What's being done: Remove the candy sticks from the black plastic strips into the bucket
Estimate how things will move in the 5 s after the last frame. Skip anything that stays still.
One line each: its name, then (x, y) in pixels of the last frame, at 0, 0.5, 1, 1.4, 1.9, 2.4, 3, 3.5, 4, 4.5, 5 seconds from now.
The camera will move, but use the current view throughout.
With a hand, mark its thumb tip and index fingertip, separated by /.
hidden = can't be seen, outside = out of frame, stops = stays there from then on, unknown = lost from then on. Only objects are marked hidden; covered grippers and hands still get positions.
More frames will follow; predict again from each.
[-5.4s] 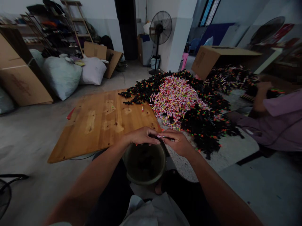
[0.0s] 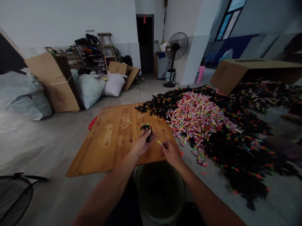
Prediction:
pink and yellow candy stick: (160, 143) (167, 156) (179, 157) (177, 154) (174, 155) (173, 154) (171, 155) (172, 156) (170, 164) hidden hidden
black plastic strip: (150, 135) (161, 138) (164, 138) (168, 142) (168, 143) (168, 144) (167, 145) (166, 145) (161, 153) hidden hidden
black plastic strip: (144, 127) (144, 127) (144, 127) (144, 127) (144, 127) (144, 127) (144, 127) (144, 127) (144, 127) (151, 134) (158, 141)
pink candy stick: hidden hidden hidden hidden hidden hidden hidden hidden hidden (181, 141) (175, 144)
left hand: (152, 131)/(151, 132) (160, 134)/(165, 133) (165, 138)/(169, 137) (169, 139)/(171, 137) (168, 140)/(170, 137) (166, 140)/(168, 138) (165, 141)/(167, 138) (166, 141)/(167, 140) (165, 150)/(166, 154) unknown
right hand: (161, 145)/(162, 146) (168, 157)/(165, 153) (174, 155)/(174, 153) (171, 157)/(168, 153) (174, 157)/(171, 152) (173, 158)/(170, 155) (171, 158)/(167, 157) (171, 157)/(167, 158) (168, 169)/(167, 172) (181, 142)/(181, 143) (176, 145)/(177, 145)

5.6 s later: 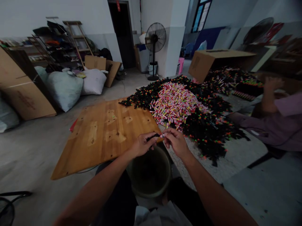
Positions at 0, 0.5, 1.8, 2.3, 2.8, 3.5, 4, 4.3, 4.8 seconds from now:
black plastic strip: (153, 137) (154, 139) (152, 147) hidden hidden hidden hidden hidden hidden
pink candy stick: (163, 136) (163, 137) (159, 145) hidden hidden hidden hidden hidden hidden
black plastic strip: hidden hidden hidden hidden (185, 130) (178, 127) (174, 137) (170, 138) (172, 142)
pink candy stick: hidden hidden hidden hidden hidden (189, 142) (183, 136) (180, 136) (181, 142)
left hand: (159, 138)/(160, 138) (159, 139)/(160, 140) (159, 151)/(160, 154) (167, 134)/(168, 135) (189, 132)/(183, 130) (183, 131)/(181, 129) (182, 138)/(181, 138) (179, 140)/(178, 140) (179, 146)/(178, 147)
right hand: (164, 134)/(163, 135) (164, 134)/(163, 135) (161, 140)/(160, 144) (177, 136)/(180, 134) (178, 148)/(180, 145) (190, 137)/(189, 138) (189, 135)/(186, 131) (185, 139)/(182, 138) (183, 142)/(181, 140)

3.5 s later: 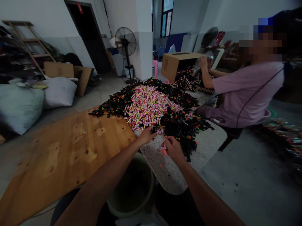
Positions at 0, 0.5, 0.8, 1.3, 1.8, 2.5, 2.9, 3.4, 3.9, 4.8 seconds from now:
black plastic strip: (154, 130) (144, 145) (140, 147) (142, 151) (144, 158) hidden hidden hidden hidden hidden
pink candy stick: (164, 144) (153, 142) (149, 142) (151, 148) (151, 153) hidden hidden hidden hidden hidden
black plastic strip: hidden hidden hidden hidden hidden hidden (166, 131) (155, 141) (146, 146) (148, 148)
pink candy stick: hidden hidden hidden hidden hidden hidden hidden (166, 138) (157, 140) (154, 142)
left hand: (158, 133)/(157, 131) (151, 145)/(153, 144) (147, 148)/(149, 147) (148, 154)/(150, 154) (151, 162)/(154, 164) (148, 148)/(148, 147) (170, 132)/(166, 132) (157, 143)/(158, 139) (152, 146)/(155, 142) (151, 150)/(154, 152)
right hand: (164, 139)/(164, 140) (157, 140)/(156, 135) (154, 145)/(153, 143) (152, 148)/(152, 146) (151, 147)/(151, 149) (162, 148)/(164, 145) (157, 153)/(155, 152) (167, 139)/(168, 136) (159, 141)/(159, 141) (156, 142)/(157, 144)

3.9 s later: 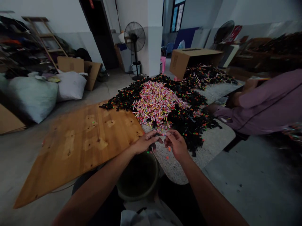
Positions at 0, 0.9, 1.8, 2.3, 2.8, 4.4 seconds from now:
pink candy stick: (165, 133) (162, 135) (147, 163) hidden hidden hidden
black plastic strip: hidden hidden hidden hidden (151, 133) (145, 143)
pink candy stick: hidden hidden hidden hidden (159, 135) (145, 157)
left hand: (160, 138)/(162, 135) (159, 142)/(161, 144) unknown
right hand: (167, 134)/(167, 134) (164, 134)/(165, 137) (159, 144)/(158, 148) (159, 135)/(160, 134) (159, 136)/(159, 136) (161, 140)/(160, 143)

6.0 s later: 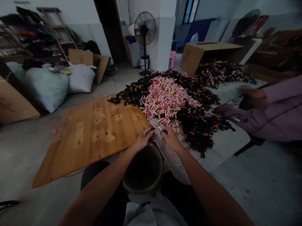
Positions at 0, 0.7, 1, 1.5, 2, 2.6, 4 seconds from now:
black plastic strip: (151, 131) (154, 132) (156, 132) (155, 140) hidden hidden hidden
pink candy stick: (160, 130) (162, 130) (162, 133) (160, 138) hidden hidden hidden
handful of black plastic strips: hidden hidden hidden hidden (187, 128) (179, 140) (177, 149)
left hand: (154, 132)/(155, 130) (159, 133)/(161, 131) (159, 134)/(161, 131) (157, 143)/(159, 146) (158, 147)/(159, 145) (166, 139)/(165, 136) (164, 134)/(164, 129)
right hand: (159, 132)/(159, 133) (164, 129)/(165, 130) (166, 128)/(167, 130) (162, 133)/(163, 136) (178, 131)/(182, 131) (180, 134)/(182, 132) (174, 131)/(172, 129)

